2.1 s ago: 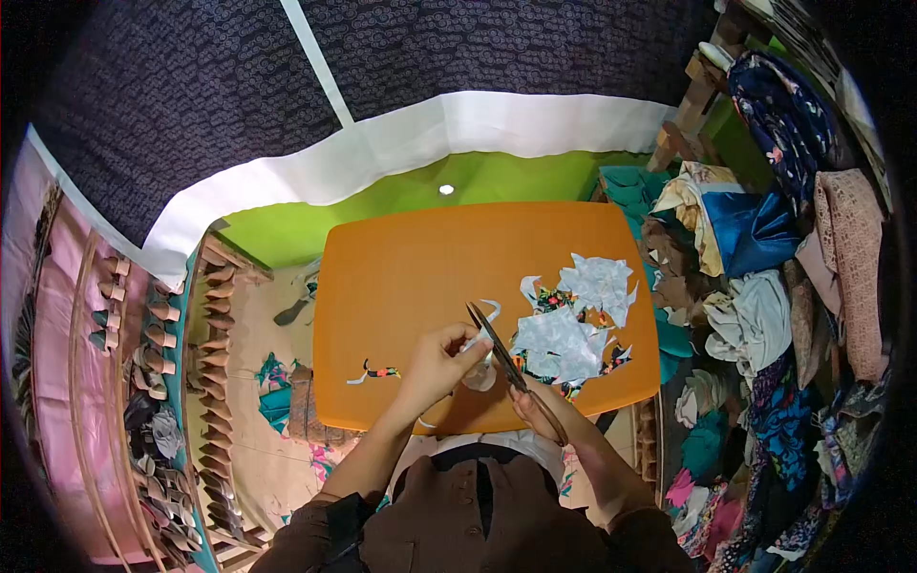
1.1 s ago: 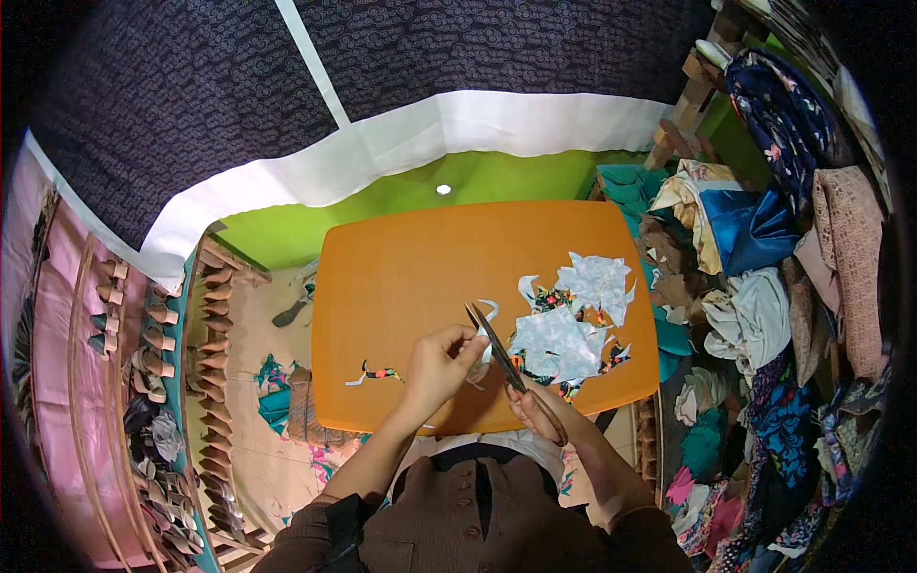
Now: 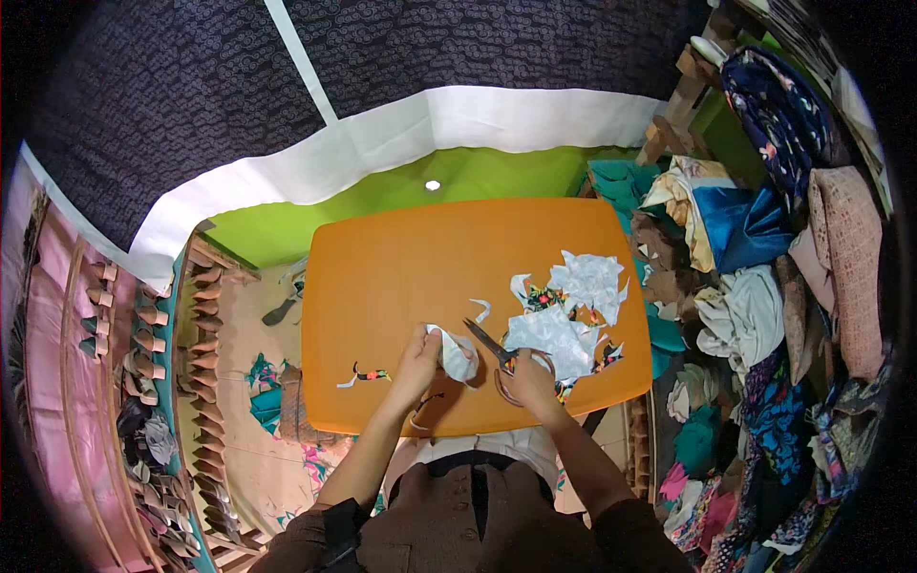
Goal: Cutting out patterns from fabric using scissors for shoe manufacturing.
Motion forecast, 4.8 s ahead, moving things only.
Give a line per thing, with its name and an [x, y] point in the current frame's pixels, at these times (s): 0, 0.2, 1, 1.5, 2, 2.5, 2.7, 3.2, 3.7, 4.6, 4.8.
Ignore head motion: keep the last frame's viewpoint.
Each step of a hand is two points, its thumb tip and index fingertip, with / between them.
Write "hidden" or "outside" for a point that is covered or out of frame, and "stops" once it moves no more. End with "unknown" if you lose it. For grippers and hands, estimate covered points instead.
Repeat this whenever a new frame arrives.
large metal scissors: [503, 358] [503, 357] [474, 343] stops
small pale blue fabric cutout: [456, 354] [467, 353] [567, 305] [601, 264] stops
pale blue fabric offcut: [553, 341] [553, 341] [553, 341] [550, 344] [553, 332] [550, 255] [527, 225] [505, 250] stops
bunch of floral fabric scraps: [569, 315] [569, 315] [569, 315] [569, 315] [569, 315] [569, 315] [569, 315] [569, 315] [582, 325] [555, 318] [545, 319]
left hand: [440, 327]/[449, 331] [438, 327]/[450, 329] [543, 292]/[546, 294] [540, 354]/[527, 324] [521, 372]/[494, 339] [493, 371]/[471, 342] [483, 355]/[459, 330] [533, 350]/[514, 323] [564, 350]/[550, 310] [533, 363]/[539, 325] [537, 352]/[535, 318]
right hand: [500, 372]/[523, 356] [498, 374]/[520, 359] [598, 289]/[591, 286] [563, 343]/[572, 326] [574, 333]/[570, 322] [555, 250]/[548, 235] [540, 213]/[529, 197] [578, 284]/[583, 258] [575, 293]/[567, 271] [549, 361]/[543, 311] [542, 338]/[534, 322]

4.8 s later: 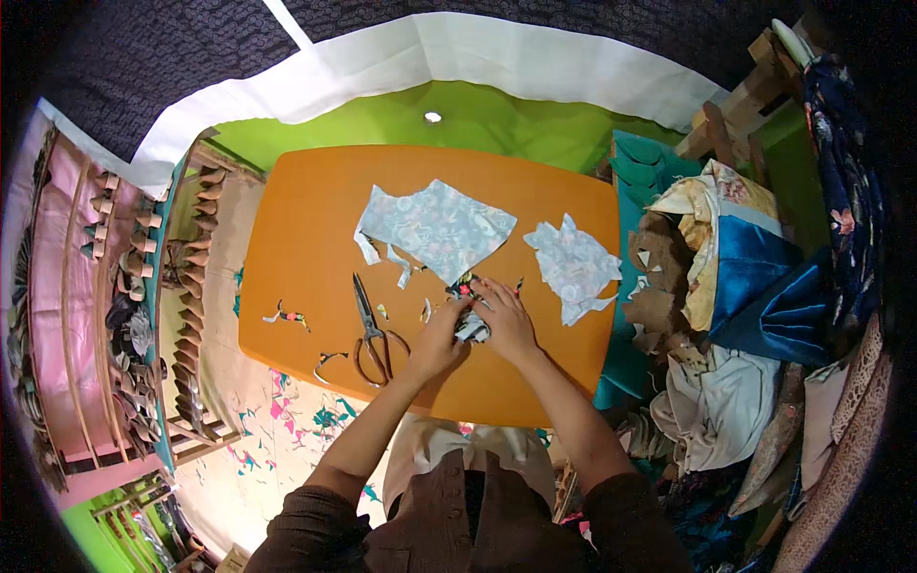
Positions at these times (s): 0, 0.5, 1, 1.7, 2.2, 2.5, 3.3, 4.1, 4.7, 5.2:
pale blue fabric offcut: [438, 228] [438, 228] [438, 228] [438, 228] [395, 196] [412, 214] [436, 205] stops
bunch of floral fabric scraps: [471, 311] [446, 236] [450, 239] [452, 223] [436, 206] [442, 221] [478, 220] stops
left hand: [464, 339]/[469, 303] [437, 262]/[446, 223] [417, 295]/[411, 258] [425, 294]/[413, 258] [415, 232]/[401, 202] [418, 214]/[399, 193] [475, 318]/[472, 284] [324, 331]/[302, 310] [299, 329]/[306, 309] [294, 335]/[299, 325]
right hand: [480, 324]/[476, 303] [462, 236]/[449, 222] [478, 339]/[485, 301] [439, 281]/[427, 256] [460, 217]/[454, 190] [455, 237]/[469, 197] [473, 317]/[480, 291] [349, 387]/[339, 354] [308, 350]/[309, 307] [298, 358]/[302, 308]

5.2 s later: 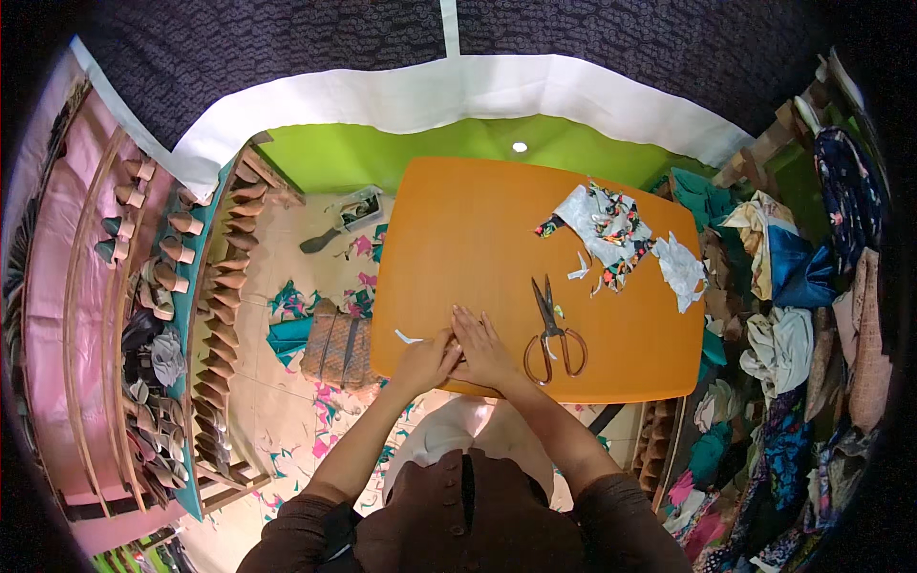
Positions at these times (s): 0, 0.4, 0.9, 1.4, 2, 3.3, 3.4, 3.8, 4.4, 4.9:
left hand: [455, 345]/[449, 336] [447, 349]/[430, 330] [476, 352]/[475, 335] [527, 311]/[525, 296] [558, 295]/[551, 282] [529, 301]/[519, 284] [506, 314]/[497, 302] [410, 382]/[403, 370] [366, 396]/[348, 373] [367, 403]/[356, 383]
right hand: [445, 373]/[455, 317] [452, 390]/[451, 348] [493, 379]/[483, 366] [605, 236]/[601, 232] [565, 295]/[564, 272] [553, 269]/[561, 277] [523, 287]/[533, 294] [437, 339]/[448, 349] [402, 399]/[396, 384] [427, 413]/[429, 404]

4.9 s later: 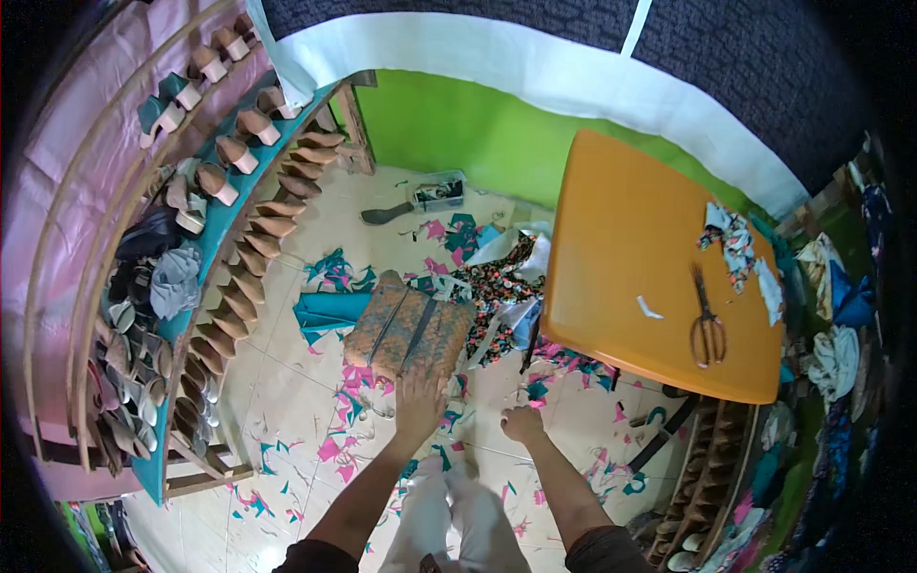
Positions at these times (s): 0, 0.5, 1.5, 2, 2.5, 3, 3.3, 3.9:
large floral fabric with pale blue reverse: [502, 286] [502, 286] [519, 429] [567, 430] [689, 427] [704, 474] [729, 464] [661, 384]
left hand: [445, 398]/[436, 371] [489, 377]/[487, 357] [489, 419]/[501, 401] [558, 430]/[572, 404] [740, 402]/[783, 357] [806, 447]/[827, 432] [719, 504]/[722, 465] [734, 274]/[746, 239]
right hand: [501, 423]/[501, 413] [483, 367]/[481, 361] [517, 492]/[533, 477] [592, 471]/[613, 445] [794, 448]/[797, 430] [798, 467]/[822, 426] unknown

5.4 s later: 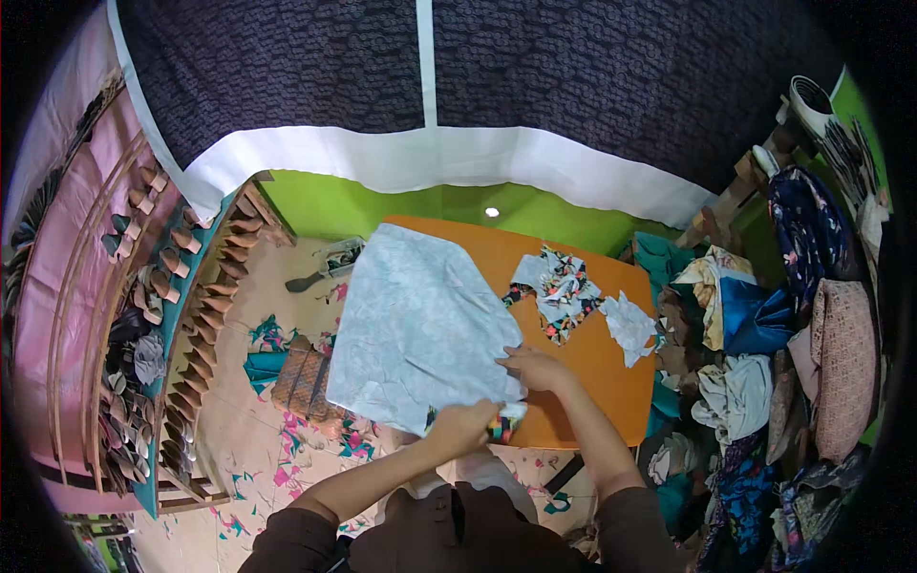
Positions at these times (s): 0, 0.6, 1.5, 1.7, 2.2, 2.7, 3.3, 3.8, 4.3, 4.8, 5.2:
large floral fabric with pale blue reverse: [423, 329] [438, 338] [441, 346] [442, 349] [452, 340] [453, 334] [426, 325] stops
left hand: [488, 426]/[501, 403] [514, 422]/[524, 385] [475, 428]/[479, 414] [488, 415]/[491, 400] [440, 360]/[449, 337] [380, 297]/[376, 290] [367, 236]/[372, 230] [376, 210]/[371, 198] [408, 308]/[404, 296] [392, 264]/[394, 255] [390, 272]/[392, 261]
right hand: [517, 368]/[501, 357] [567, 374]/[553, 353] [601, 364]/[599, 359] [544, 391]/[534, 430] [531, 394]/[527, 372] [539, 329]/[509, 315] [494, 351]/[492, 338] [503, 321]/[487, 307] [518, 270]/[502, 264] [493, 367]/[503, 365] [480, 341]/[486, 342]

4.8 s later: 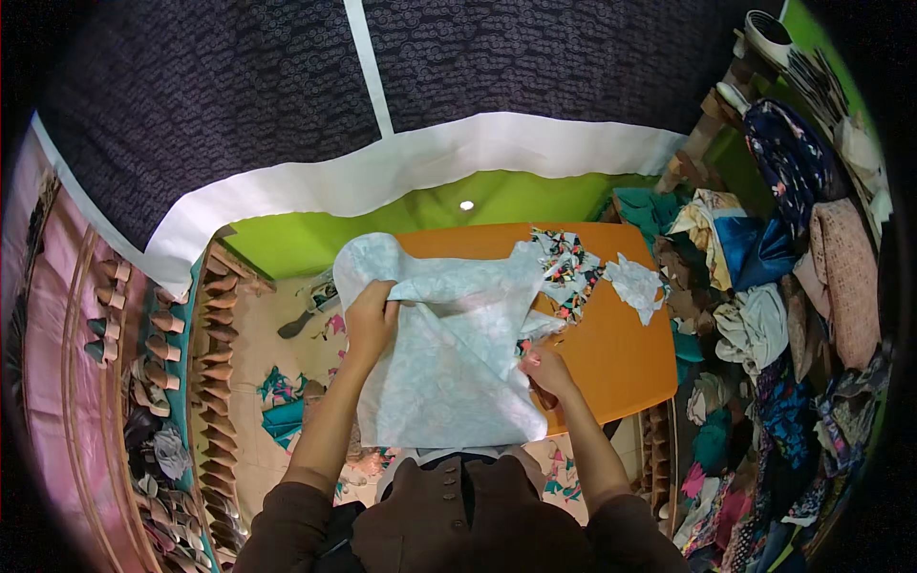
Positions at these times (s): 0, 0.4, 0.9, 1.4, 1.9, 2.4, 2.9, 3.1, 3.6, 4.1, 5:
large floral fabric with pale blue reverse: [447, 344] [447, 347] [448, 360] [399, 445] [389, 548] outside [494, 570] [514, 552] [547, 497] [538, 372] [520, 351]
left hand: [395, 297]/[394, 287] [397, 308]/[396, 295] [364, 335]/[361, 322] [301, 459]/[294, 458] outside outside [379, 530]/[375, 520] [379, 516]/[380, 505] [401, 485]/[399, 476] [381, 297]/[382, 279] [467, 386]/[449, 369]
right hand: [519, 366]/[528, 360] [501, 345]/[506, 343] [527, 318]/[544, 282] [487, 432]/[477, 394] [418, 523]/[401, 517] [470, 561]/[462, 556] [623, 555]/[624, 547] [670, 513]/[674, 502] [716, 405]/[714, 392] [686, 278]/[683, 271] [583, 373]/[599, 387]

